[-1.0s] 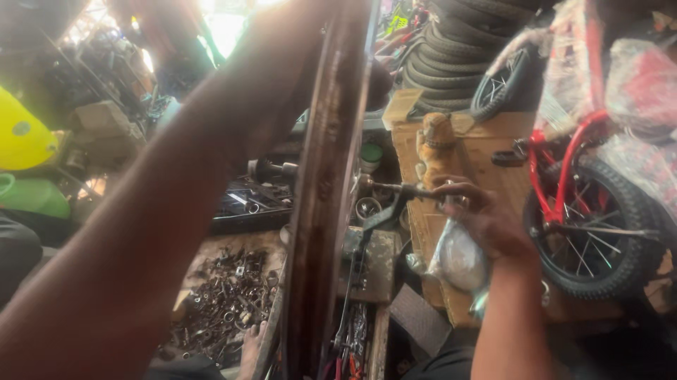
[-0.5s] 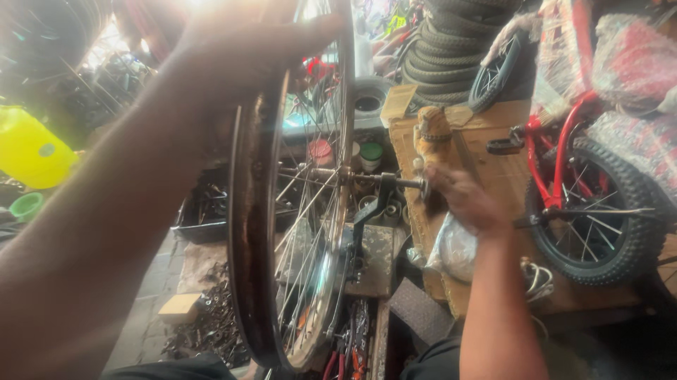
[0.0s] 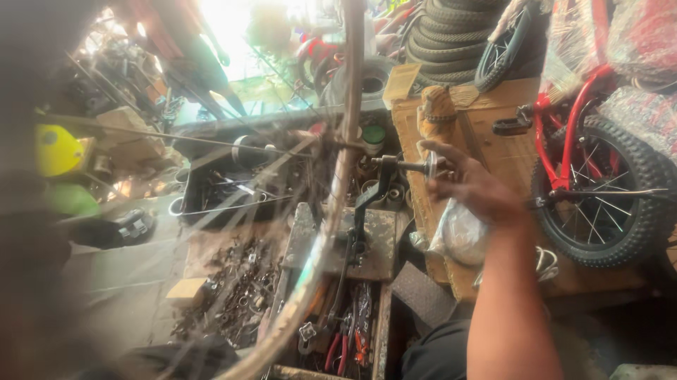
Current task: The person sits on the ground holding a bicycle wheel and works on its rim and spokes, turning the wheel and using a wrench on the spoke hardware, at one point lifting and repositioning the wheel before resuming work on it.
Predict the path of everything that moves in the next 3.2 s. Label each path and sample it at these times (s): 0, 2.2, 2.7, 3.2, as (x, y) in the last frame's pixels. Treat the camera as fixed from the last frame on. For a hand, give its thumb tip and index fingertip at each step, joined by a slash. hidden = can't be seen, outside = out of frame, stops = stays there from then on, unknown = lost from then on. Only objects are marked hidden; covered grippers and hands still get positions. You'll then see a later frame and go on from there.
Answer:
truing stand clamp screw with knob: (425, 167) (418, 151) hidden hidden
right hand: (431, 182)/(425, 146) (414, 124)/(437, 136) (431, 102)/(451, 117) (266, 217)/(279, 207)

